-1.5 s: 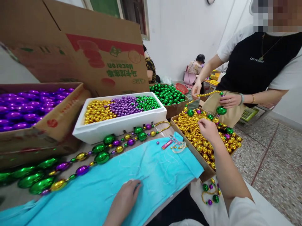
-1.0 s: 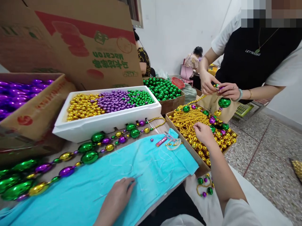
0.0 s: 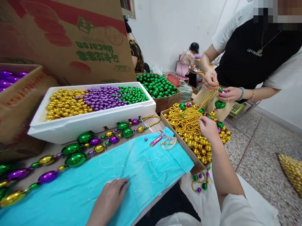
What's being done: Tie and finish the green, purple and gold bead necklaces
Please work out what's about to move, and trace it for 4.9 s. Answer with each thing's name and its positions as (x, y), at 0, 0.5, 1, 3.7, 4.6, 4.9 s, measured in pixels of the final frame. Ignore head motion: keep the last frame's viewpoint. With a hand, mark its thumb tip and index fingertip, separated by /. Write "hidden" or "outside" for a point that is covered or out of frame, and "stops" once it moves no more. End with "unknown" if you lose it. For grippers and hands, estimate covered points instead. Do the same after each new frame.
green, purple and gold bead necklace: (208, 112) (208, 112) (208, 112) hidden (52, 185) (52, 184)
right hand: (200, 121)/(197, 122) (201, 119)/(199, 120) (220, 102)/(218, 101) (138, 139)/(137, 135) (134, 144)/(124, 159) (127, 170)/(127, 163)

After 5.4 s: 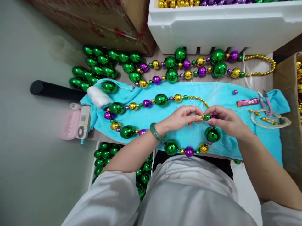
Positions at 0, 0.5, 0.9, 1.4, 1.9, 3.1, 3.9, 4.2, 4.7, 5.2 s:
green, purple and gold bead necklace: (160, 101) (159, 100) (157, 99) (158, 98) (159, 97) (162, 96) (162, 95) (161, 97) (162, 96) (164, 95)
long thin beading needle: hidden hidden (186, 121) (199, 121) (219, 99) (239, 112) (234, 112) (237, 105) (231, 119) (235, 116)
left hand: (203, 118)/(204, 118) (200, 104)/(201, 104) (196, 99)/(197, 99) (195, 102)/(196, 101) (203, 105)/(205, 105) (207, 103)/(206, 102) (208, 101)/(207, 101) (203, 98)/(202, 99) (204, 99)/(203, 100) (210, 101)/(209, 100)
right hand: (207, 121)/(204, 116) (204, 105)/(203, 100) (193, 123)/(191, 124) (200, 123)/(197, 121) (213, 108)/(212, 102) (250, 107)/(243, 105) (223, 112)/(227, 105) (233, 125)/(230, 116) (238, 123)/(229, 126) (239, 125)/(233, 116)

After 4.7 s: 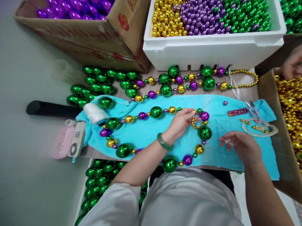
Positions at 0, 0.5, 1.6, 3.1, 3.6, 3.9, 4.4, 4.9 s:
long thin beading needle: (224, 129) (226, 127) (205, 123) (209, 121) (244, 128) (223, 146) (209, 137) (211, 130)
left hand: (197, 112)/(196, 112) (202, 115)/(201, 113) (199, 112)/(199, 111) (198, 111)/(197, 111) (203, 106)/(202, 99) (187, 102)/(186, 96) (166, 123)/(168, 120) (174, 128)/(174, 124)
right hand: (230, 134)/(223, 137) (230, 136)/(225, 127) (208, 133)/(201, 119) (210, 131)/(203, 123) (233, 144)/(228, 142) (228, 142)/(224, 137) (217, 134)/(213, 130) (216, 130)/(212, 128)

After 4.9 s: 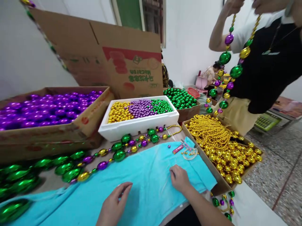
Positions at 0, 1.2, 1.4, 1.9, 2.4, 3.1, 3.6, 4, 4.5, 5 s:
long thin beading needle: (169, 175) (188, 158) (201, 151) (203, 148) (192, 151) (168, 185) (184, 150) (175, 162) stops
left hand: (132, 187)/(133, 186) (170, 167)/(169, 169) (169, 169)/(169, 169) (169, 162)/(172, 158) (177, 165)/(177, 157) (150, 162)/(150, 164) (161, 163)/(160, 159) (153, 166)/(151, 159) (152, 174)/(153, 170) (158, 174)/(159, 171)
right hand: (172, 172)/(170, 172) (190, 163)/(188, 165) (204, 152)/(201, 151) (205, 150)/(205, 150) (195, 155)/(195, 157) (172, 185)/(172, 187) (183, 152)/(183, 152) (178, 163)/(178, 163) stops

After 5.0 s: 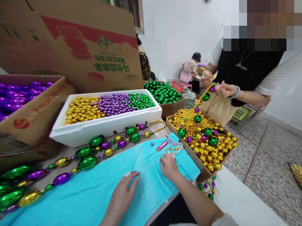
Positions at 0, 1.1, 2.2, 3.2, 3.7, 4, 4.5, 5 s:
left hand: (138, 178)/(140, 174) (142, 181)/(143, 177) (142, 182)/(143, 179) (143, 183)/(144, 180) stops

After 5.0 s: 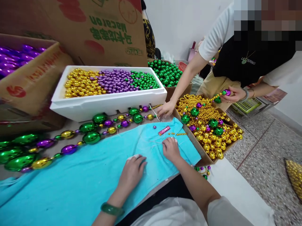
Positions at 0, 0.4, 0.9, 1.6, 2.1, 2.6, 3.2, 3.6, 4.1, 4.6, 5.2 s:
pink lighter: (164, 131) (164, 131) (164, 131) (164, 131) (164, 131) (164, 131) (164, 131) (164, 131) (164, 131) (160, 117) (184, 147)
left hand: (145, 162)/(146, 159) (146, 161)/(146, 158) (145, 161)/(146, 159) (145, 161)/(145, 158) (144, 161)/(145, 158) (145, 161)/(145, 158) (145, 161)/(145, 158) (145, 161)/(146, 159) (147, 163)/(148, 160) (145, 162)/(146, 160) (152, 151)/(153, 150)
right hand: (163, 145)/(162, 145) (163, 145)/(162, 145) (163, 145)/(163, 145) (163, 144)/(162, 145) (163, 144)/(162, 145) (163, 144)/(162, 145) (163, 144)/(162, 145) (163, 145)/(162, 145) (167, 130)/(167, 129) (163, 117)/(168, 116) (188, 149)/(189, 148)

